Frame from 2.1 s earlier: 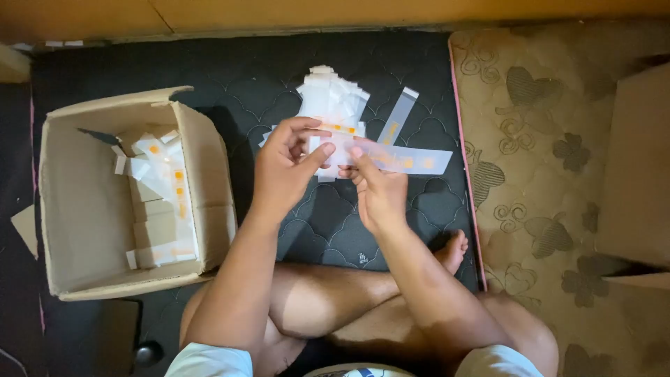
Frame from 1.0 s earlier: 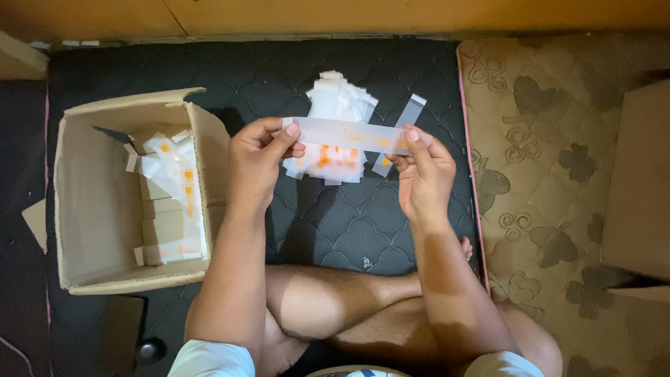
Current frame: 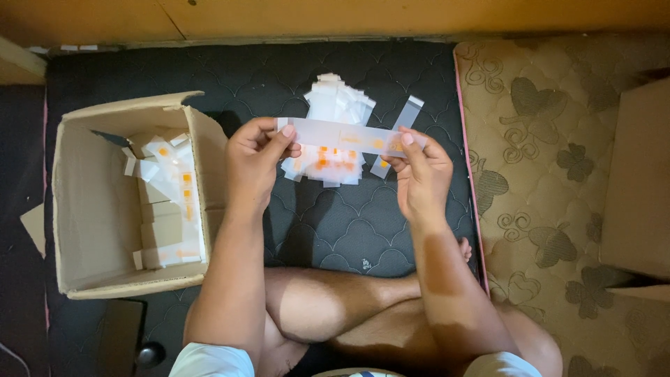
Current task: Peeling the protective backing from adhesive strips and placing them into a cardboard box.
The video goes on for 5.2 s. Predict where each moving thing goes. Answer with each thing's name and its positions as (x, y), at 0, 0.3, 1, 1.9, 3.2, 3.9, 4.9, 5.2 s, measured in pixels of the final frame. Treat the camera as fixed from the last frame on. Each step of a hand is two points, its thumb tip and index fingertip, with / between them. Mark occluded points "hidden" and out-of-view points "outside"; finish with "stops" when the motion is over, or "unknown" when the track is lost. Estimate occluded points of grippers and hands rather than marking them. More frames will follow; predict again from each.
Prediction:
translucent plastic strip with orange print: (345, 136) (348, 135) (346, 134) (359, 132) (333, 136) (350, 164) (328, 150) (326, 149)
left hand: (291, 127)/(290, 121) (285, 127)/(282, 114) (282, 127)/(283, 115) (299, 134)/(300, 129) (277, 126)/(277, 121) (331, 154)/(334, 146) (313, 131)/(317, 131) (310, 133)/(316, 132)
right hand: (405, 137)/(402, 129) (403, 139)/(414, 121) (422, 144)/(409, 132) (419, 137)/(409, 135) (419, 134)/(412, 121) (358, 165)/(354, 164) (329, 213)/(331, 218) (329, 210)/(333, 218)

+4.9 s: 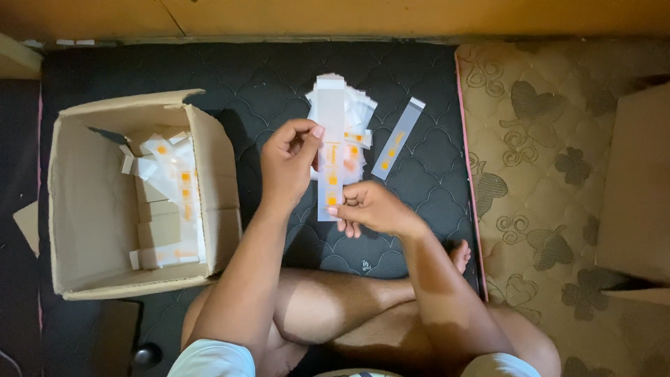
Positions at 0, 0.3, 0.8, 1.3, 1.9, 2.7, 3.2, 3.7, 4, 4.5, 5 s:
translucent plastic strip with orange print: (331, 150) (329, 148) (329, 148) (325, 142) (325, 144) (331, 136) (320, 136) hidden hidden hidden hidden
translucent plastic strip with orange print: hidden hidden hidden hidden hidden hidden hidden hidden (199, 204) (154, 193) (309, 158)
narrow white packet with orange print: (351, 137) (351, 137) (351, 137) (351, 137) (350, 121) (349, 110) (341, 128) stops
left hand: (317, 130)/(321, 130) (314, 132)/(319, 132) (314, 129)/(320, 128) (310, 129)/(315, 126) (311, 129)/(317, 128) (318, 120)/(312, 118) (332, 210)/(331, 212) (159, 210)/(157, 216) (196, 230)/(196, 223) (150, 206)/(152, 197) (254, 165)/(255, 154)
right hand: (331, 213)/(332, 218) (331, 210)/(335, 218) (330, 209)/(328, 216) (346, 187)/(343, 179) (355, 147)/(352, 131) (364, 127)/(359, 107) (340, 134)/(334, 114) (155, 179)/(149, 182) (187, 196)/(182, 197) (159, 175)/(159, 175) (364, 147)/(364, 120)

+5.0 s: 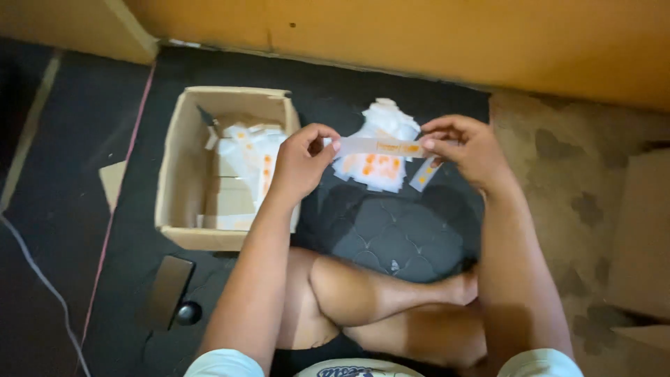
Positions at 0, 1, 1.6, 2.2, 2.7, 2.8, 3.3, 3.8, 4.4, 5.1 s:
translucent plastic strip with orange print: (379, 148) (403, 151) (407, 146) (428, 162) (406, 145) (407, 145) (404, 146) (403, 165) (395, 172) (381, 171)
left hand: (335, 146)/(337, 137) (365, 138)/(365, 137) (367, 140)/(368, 137) (387, 151)/(388, 148) (361, 134)/(363, 133) (362, 134)/(364, 132) (360, 134)/(362, 132) (391, 149)/(382, 136) (394, 142)/(394, 142) (380, 132)/(378, 131)
right hand: (424, 146)/(426, 126) (449, 154)/(448, 150) (438, 152)/(437, 140) (410, 156)/(407, 154) (451, 151)/(441, 142) (452, 151)/(442, 142) (457, 154)/(446, 140) (400, 166)/(394, 162) (392, 177)/(385, 175) (375, 218)/(368, 214)

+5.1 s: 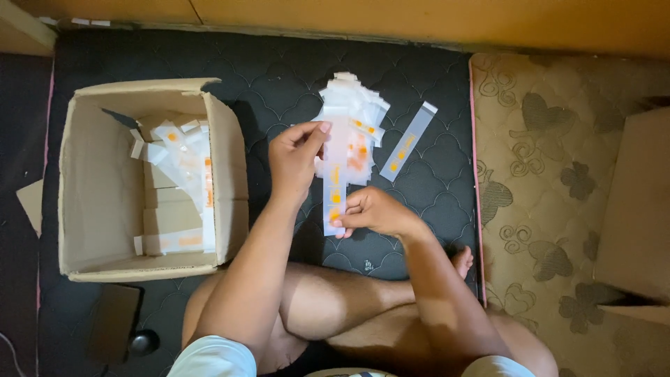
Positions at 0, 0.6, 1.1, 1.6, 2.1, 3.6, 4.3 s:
translucent plastic strip with orange print: (335, 171) (336, 173) (372, 161) (395, 156) (390, 146) (371, 141) (370, 139)
left hand: (326, 126)/(325, 124) (328, 127)/(328, 126) (331, 132)/(338, 126) (357, 154)/(356, 148) (321, 144)/(320, 143) (304, 135)/(304, 135) (304, 134)/(304, 131)
right hand: (334, 225)/(328, 218) (334, 228)/(330, 222) (348, 173)/(347, 167) (375, 155)/(373, 150) (425, 150)/(403, 135) (433, 157)/(425, 133) (435, 147)/(432, 137)

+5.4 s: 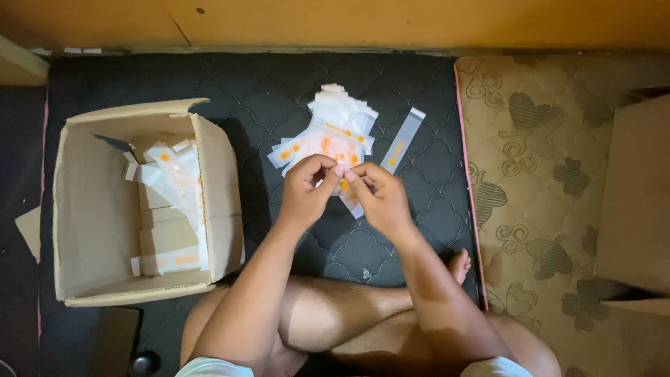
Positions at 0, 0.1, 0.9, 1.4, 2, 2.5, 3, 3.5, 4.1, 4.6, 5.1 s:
translucent plastic strip with orange print: (341, 178) (342, 183) (325, 203) (331, 199) (317, 166) (354, 165) (360, 157) (362, 156) (360, 154) (354, 141) (356, 140)
left hand: (340, 168)/(341, 174) (338, 167)/(337, 172) (319, 150)/(320, 152) (311, 144)/(323, 146) (283, 138)/(291, 126) (317, 155)/(315, 144) (304, 148)/(303, 144) (307, 147)/(305, 144) (305, 147)/(303, 143) (307, 145)/(304, 139) (303, 145)/(298, 138)
right hand: (349, 175)/(343, 179) (347, 177)/(341, 180) (319, 242)/(317, 239) (319, 239)/(316, 233) (354, 180)/(340, 176) (368, 172)/(368, 154) (399, 152)/(405, 139) (402, 149)/(410, 136) (407, 148)/(410, 145) (407, 149)/(411, 137) (407, 145)/(415, 133)

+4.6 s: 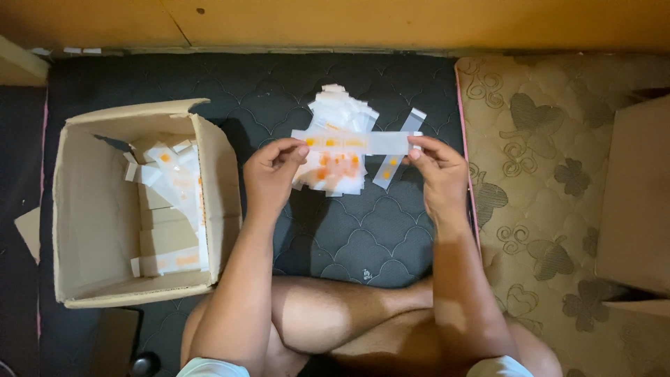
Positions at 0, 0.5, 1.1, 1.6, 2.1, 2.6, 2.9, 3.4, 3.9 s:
translucent plastic strip with orange print: (356, 142) (357, 142) (368, 176) (371, 168) (353, 144) (331, 151) (329, 149) (329, 151) hidden
narrow white packet with orange print: (344, 133) (344, 133) (344, 133) (344, 133) (344, 133) (354, 141) (386, 123) (343, 146) hidden
left hand: (309, 147)/(305, 141) (304, 147)/(299, 140) (318, 164)/(300, 130) (353, 192)/(350, 165) (345, 170)/(342, 164) (325, 165)/(319, 162) (323, 165)/(318, 161) (326, 169)/(319, 163) (213, 168)/(214, 175)
right hand: (409, 151)/(412, 139) (409, 146)/(416, 134) (401, 154)/(403, 145) (399, 154)/(399, 143) (401, 131)/(401, 115) (360, 157)/(358, 135) (398, 147)/(399, 128) (355, 165)/(353, 144) (216, 149)/(218, 141)

